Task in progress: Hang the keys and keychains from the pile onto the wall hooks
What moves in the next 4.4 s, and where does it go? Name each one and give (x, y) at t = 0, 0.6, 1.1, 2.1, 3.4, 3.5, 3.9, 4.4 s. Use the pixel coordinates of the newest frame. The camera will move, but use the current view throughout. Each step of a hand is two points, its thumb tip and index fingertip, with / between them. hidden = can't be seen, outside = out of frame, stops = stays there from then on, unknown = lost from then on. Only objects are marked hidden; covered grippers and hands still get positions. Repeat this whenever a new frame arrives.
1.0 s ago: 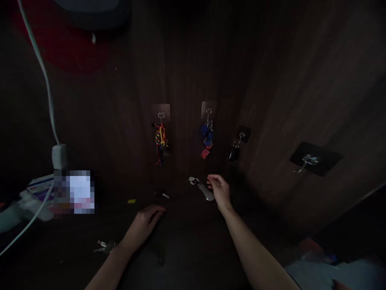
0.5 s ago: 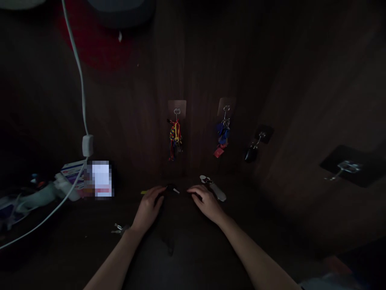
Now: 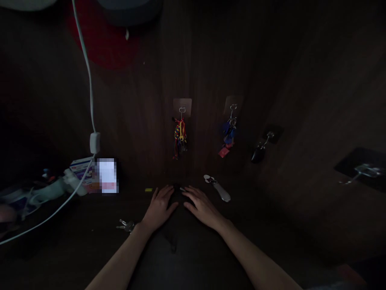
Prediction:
black-headed key on a ring: (179, 189) (182, 204) (182, 201) (178, 200) (178, 200) (179, 202) (182, 201) (211, 189)
small silver keys on a ring: hidden hidden hidden (188, 197) (169, 218) (167, 220) (176, 216) (179, 217)
left hand: (176, 203)/(177, 190) (175, 205)/(181, 193) (173, 199)/(174, 201) (172, 190)/(168, 196) (175, 192)/(174, 200) (177, 194)/(176, 201) (176, 192)/(181, 196) (179, 207)/(184, 207)
right hand: (185, 204)/(181, 194) (191, 205)/(181, 201) (189, 198)/(187, 197) (195, 187)/(188, 189) (183, 203)/(179, 197) (183, 203)/(179, 201) (184, 199)/(185, 201) (212, 176)/(209, 178)

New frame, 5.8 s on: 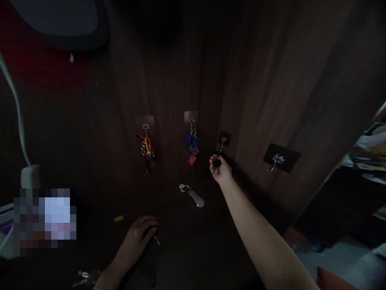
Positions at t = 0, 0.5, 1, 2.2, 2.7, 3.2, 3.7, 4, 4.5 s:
keychain with pale gray fob: (194, 197) (194, 197) (194, 197) (194, 197) (194, 197) (183, 188) (185, 193) (185, 193) (179, 198)
bunch of long silver keys: (88, 278) (88, 278) (88, 278) (92, 285) (130, 248) (136, 245) (136, 245) (136, 245) hidden
left hand: (156, 228)/(160, 227) (156, 228)/(160, 227) (143, 223)/(149, 221) (101, 241)/(90, 262) (124, 227)/(127, 230) (125, 226)/(131, 219) (128, 225)/(133, 222) (130, 221)/(134, 214) (144, 220)/(149, 213)
right hand: (219, 155)/(215, 156) (219, 171)/(213, 172) (196, 183)/(194, 183) (158, 227)/(151, 224) (168, 210)/(164, 207) (183, 198)/(178, 195) (190, 194)/(188, 193) (190, 195)/(192, 192) (183, 195)/(179, 196)

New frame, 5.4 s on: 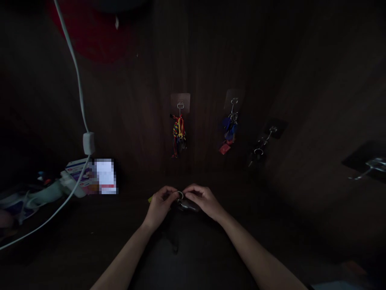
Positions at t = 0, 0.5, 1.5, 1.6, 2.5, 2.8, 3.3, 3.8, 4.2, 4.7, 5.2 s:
keychain with pale gray fob: (187, 205) (181, 205) (251, 156) stops
left hand: (178, 193)/(178, 195) (178, 191)/(178, 194) (179, 199)/(182, 200) (179, 200)/(182, 200) (179, 201)/(182, 202) (178, 204)/(179, 202) (164, 195)/(166, 192) (162, 203)/(164, 200) (182, 216)/(184, 217) (186, 209)/(187, 210) (187, 211)/(189, 211)
right hand: (185, 194)/(183, 194) (185, 193)/(185, 196) (269, 140)/(268, 143) (269, 137)/(268, 141) (254, 159)/(256, 164) (228, 188)/(228, 192) (220, 200)/(216, 200) (214, 204)/(208, 206) (213, 207)/(207, 210) (188, 218)/(185, 207) (191, 212)/(191, 213)

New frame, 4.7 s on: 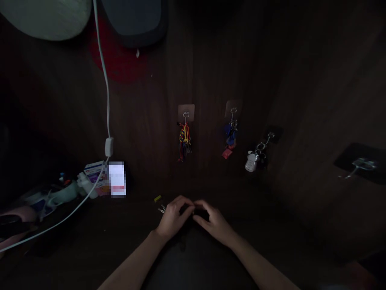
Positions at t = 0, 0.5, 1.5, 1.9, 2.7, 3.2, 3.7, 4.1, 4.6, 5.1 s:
small silver keys on a ring: hidden (195, 212) (325, 183) (328, 183) (340, 183) stops
keys with yellow tag: (157, 199) (157, 199) (157, 199) (157, 199) (157, 199) (156, 198) (171, 202) (180, 204) (193, 205) (189, 207)
left hand: (192, 208)/(193, 208) (193, 209)/(195, 210) (194, 211)/(195, 211) (194, 211)/(195, 211) (191, 210)/(194, 212) (157, 190)/(159, 187) (169, 200)/(171, 200) (185, 199)/(187, 197) (189, 208)/(192, 206) (187, 204)/(189, 206)
right hand: (194, 217)/(191, 207) (197, 210)/(197, 213) (340, 182)/(335, 181) (348, 180)/(342, 185) (273, 192)/(271, 192) (221, 203)/(218, 204) (219, 204)/(216, 205) (206, 206)/(202, 205) (198, 204)/(196, 206) (191, 211)/(190, 205)

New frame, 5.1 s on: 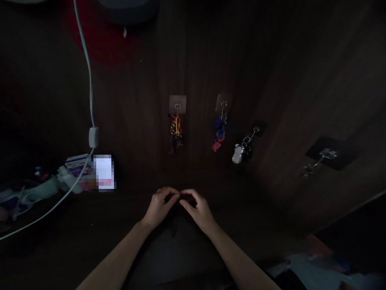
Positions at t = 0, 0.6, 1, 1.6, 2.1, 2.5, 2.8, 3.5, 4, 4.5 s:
bunch of long silver keys: (158, 205) (158, 205) (158, 205) (158, 205) (158, 205) (158, 205) (158, 205) (157, 202) (162, 205) (162, 194)
keys with yellow tag: (180, 197) (184, 198) (254, 175) (309, 167) (297, 175) stops
left hand: (178, 194)/(179, 196) (180, 195)/(181, 197) (181, 200)/(183, 197) (183, 202)/(184, 205) (184, 202)/(185, 203) (181, 198)/(183, 197) (165, 183)/(165, 181) (165, 207)/(164, 209) (165, 196)/(170, 197) (179, 217)/(180, 222)
right hand: (182, 200)/(181, 195) (186, 199)/(184, 196) (258, 177)/(254, 176) (315, 167)/(315, 174) (280, 175)/(286, 179) (233, 178)/(235, 177) (212, 185)/(211, 182) (207, 189)/(204, 189) (206, 190)/(203, 190) (204, 191)/(201, 192)

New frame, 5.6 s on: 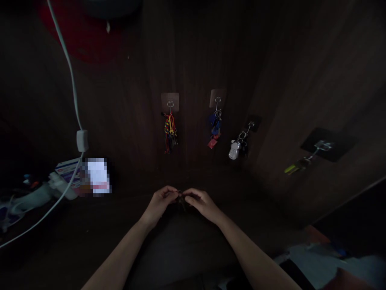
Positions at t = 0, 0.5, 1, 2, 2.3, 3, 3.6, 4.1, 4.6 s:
dark keys on a ring: (182, 201) (184, 196) (187, 198) (188, 198) (229, 170) (292, 167) (301, 166) stops
left hand: (179, 193)/(179, 194) (178, 194)/(180, 189) (184, 199)/(185, 196) (179, 196)/(181, 196) (177, 200)/(180, 200) (179, 201)/(181, 202) (177, 203)/(179, 203) (174, 201)/(177, 202) (166, 195)/(170, 195)
right hand: (185, 198)/(181, 196) (186, 197)/(185, 192) (186, 196)/(186, 195) (191, 194)/(192, 198) (234, 171)/(231, 173) (309, 164)/(301, 166) (247, 174)/(242, 169) (211, 183)/(207, 182) (189, 189)/(186, 178)

